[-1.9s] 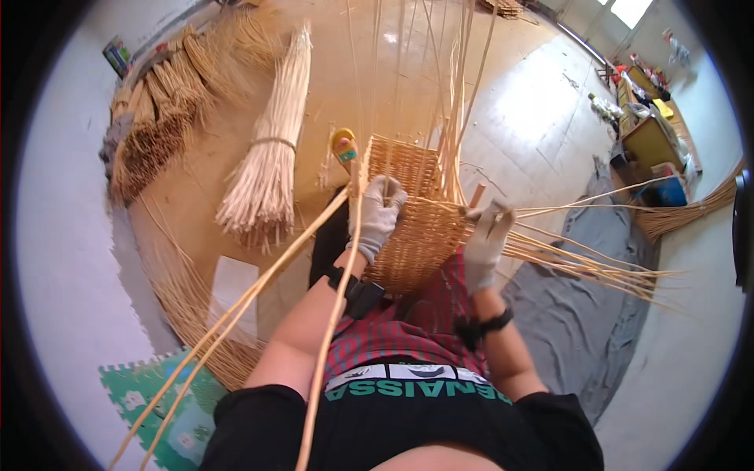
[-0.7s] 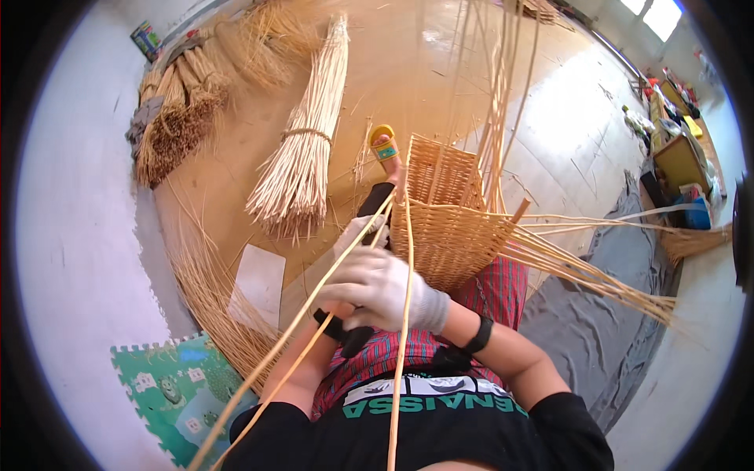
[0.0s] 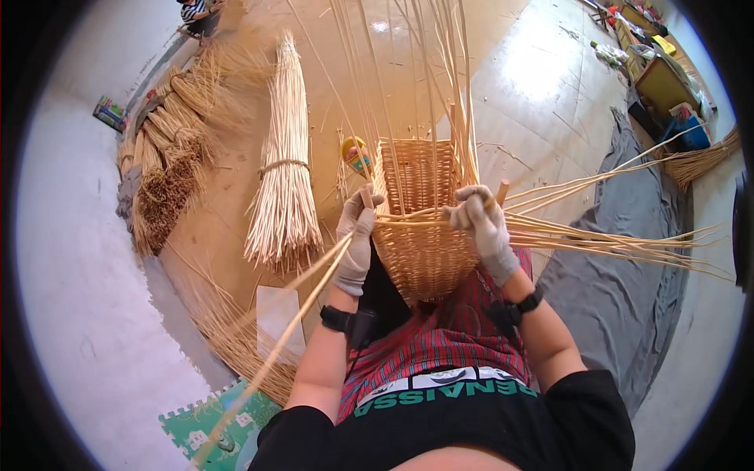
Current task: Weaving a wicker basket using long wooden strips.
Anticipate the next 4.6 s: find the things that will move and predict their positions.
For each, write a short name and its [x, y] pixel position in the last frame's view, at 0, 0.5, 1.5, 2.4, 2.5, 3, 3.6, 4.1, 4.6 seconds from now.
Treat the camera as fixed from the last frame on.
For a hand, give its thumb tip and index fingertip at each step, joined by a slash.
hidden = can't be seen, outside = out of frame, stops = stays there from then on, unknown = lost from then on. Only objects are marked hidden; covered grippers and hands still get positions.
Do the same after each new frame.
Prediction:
long wicker strip: [430, 213] [446, 230] [442, 135] [475, 188] hidden hidden hidden hidden hidden
long wicker strip: [300, 312] [300, 312] [300, 312] [300, 312] [300, 312] [529, 181] [436, 150] [493, 176] [584, 156]
left hand: [371, 210]/[367, 190] [401, 217]/[378, 205] [444, 193]/[441, 202] [443, 211]/[436, 209] [411, 231]/[400, 221] [392, 219]/[374, 205] [411, 200]/[406, 209] [472, 188]/[461, 191] [469, 211]/[459, 200]
right hand: [479, 194]/[463, 206] [444, 233]/[443, 222] [465, 131]/[466, 105] [456, 201]/[456, 186] [447, 223]/[449, 197] [494, 187]/[503, 176] [465, 143]/[463, 112] [507, 172]/[509, 163] [566, 170]/[567, 159]

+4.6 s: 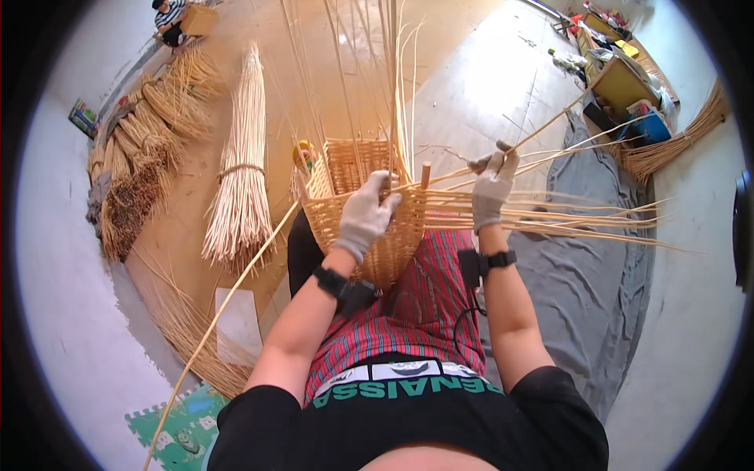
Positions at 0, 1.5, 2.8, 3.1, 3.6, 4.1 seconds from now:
wicker basket: [363, 212] [377, 203] [365, 212] [376, 214] stops
long wicker strip: [230, 297] [243, 291] [385, 187] [415, 186] [374, 121] [426, 133]
left hand: [406, 197]/[397, 187] [298, 225]/[296, 218] [341, 181]/[320, 186] [341, 172]/[323, 183] [381, 178]/[368, 180] [387, 186]/[377, 195]
right hand: [502, 158]/[503, 149] [295, 259]/[279, 233] [422, 193]/[415, 186] [435, 190]/[436, 186] [388, 124]/[373, 88] [427, 138]/[430, 112]

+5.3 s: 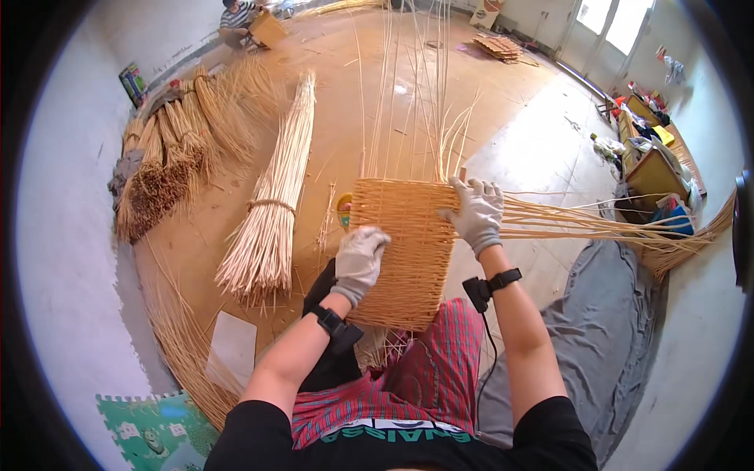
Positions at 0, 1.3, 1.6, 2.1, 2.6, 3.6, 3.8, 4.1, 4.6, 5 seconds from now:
wicker basket: [403, 251] [393, 243] [392, 247] [393, 263] [397, 282] [406, 259] [407, 262] [376, 261] [370, 276] [367, 280]
left hand: [383, 249]/[384, 242] [366, 345]/[381, 313] [363, 339]/[380, 316] [368, 360]/[377, 328] [354, 315]/[350, 303] [380, 297]/[364, 265] [354, 287]/[343, 259] [323, 298]/[313, 274] [312, 314]/[307, 302] [312, 321]/[306, 307]
right hand: [442, 211]/[456, 180] [412, 320]/[410, 299] [408, 321]/[409, 305] [446, 298]/[457, 285] [427, 303]/[435, 284] [389, 329]/[389, 304] [404, 312]/[407, 293] [424, 283]/[438, 268] [429, 273]/[440, 265] [427, 229]/[432, 230]

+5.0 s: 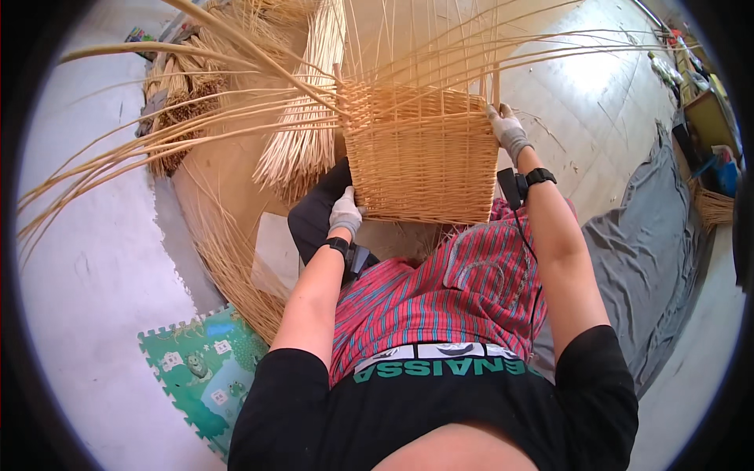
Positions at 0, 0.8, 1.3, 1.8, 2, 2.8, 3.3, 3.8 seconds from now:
wicker basket: [421, 159] [438, 184] [445, 183] [453, 180] [446, 168] [431, 176] [441, 176] [441, 171]
long wicker strip: hidden hidden hidden [514, 253] [510, 225] [500, 206] [528, 185] [404, 69]
left hand: [362, 208]/[355, 194] [366, 192]/[358, 179] [399, 173]/[382, 162] [402, 172]/[400, 172] [405, 168]/[399, 166] [402, 179]/[393, 175] [392, 162]/[396, 175] [405, 153]/[402, 173]
right hand: [485, 104]/[491, 108] [521, 181]/[534, 173] [455, 213]/[455, 192] [461, 218]/[452, 203] [451, 194]/[445, 180] [335, 79]/[339, 74] [478, 175]/[487, 172] [384, 64]/[405, 36]

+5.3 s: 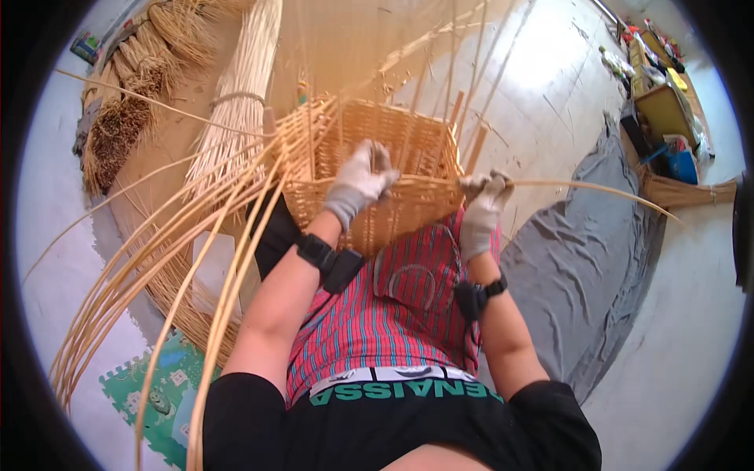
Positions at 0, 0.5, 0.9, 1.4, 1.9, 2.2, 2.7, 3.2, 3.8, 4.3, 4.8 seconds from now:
wicker basket: [375, 179] [373, 181] [380, 183] [390, 170] [428, 133] [418, 137] [393, 155] [392, 163] [374, 164] [380, 182] [387, 187]
long wicker strip: [518, 183] [544, 198] [528, 172] [528, 133] [523, 129] [521, 138] [545, 116] [357, 129] [529, 62] hidden hidden
left hand: [402, 169]/[384, 168] [435, 172]/[427, 174] [442, 173]/[433, 180] [456, 171]/[449, 141] [454, 172]/[453, 141] [453, 170]/[450, 132] [453, 166]/[450, 117] [391, 115]/[395, 112] [518, 115]/[504, 82] [316, 225]/[300, 202] [258, 184]/[259, 181]
right hand: [497, 178]/[493, 172] [509, 190]/[519, 187] [500, 166]/[510, 166] [491, 120]/[480, 120] [497, 123]/[485, 124] [496, 129]/[481, 128] [516, 126]/[495, 134] [434, 134]/[445, 120] [441, 142]/[452, 138] [471, 169]/[475, 169] [478, 172]/[487, 178]

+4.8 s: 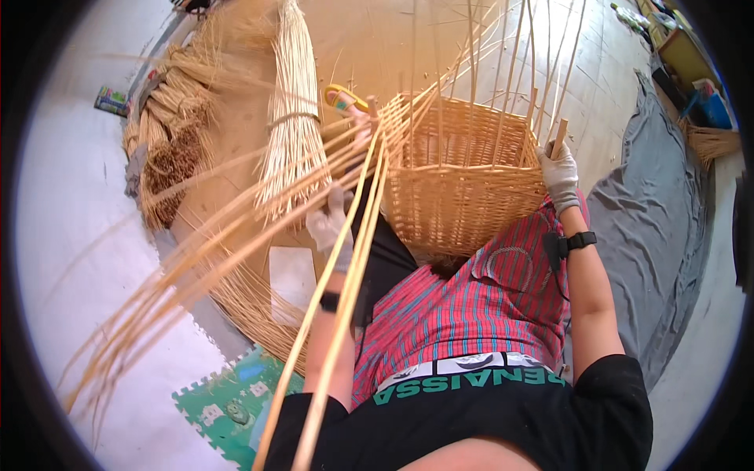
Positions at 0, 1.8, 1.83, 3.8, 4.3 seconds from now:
wicker basket: [459, 174] [463, 190] [463, 190] [462, 174] [474, 182]
long wicker strip: hidden [335, 337] [336, 334] [520, 213] [390, 52]
left hand: [337, 189]/[336, 187] [389, 245]/[372, 154] [392, 240]/[386, 160] [413, 185]/[387, 169] [406, 174]/[390, 163]
right hand: [537, 147]/[546, 152] [353, 325]/[345, 308] [352, 322]/[344, 306] [437, 195]/[441, 188] [394, 96]/[381, 63]

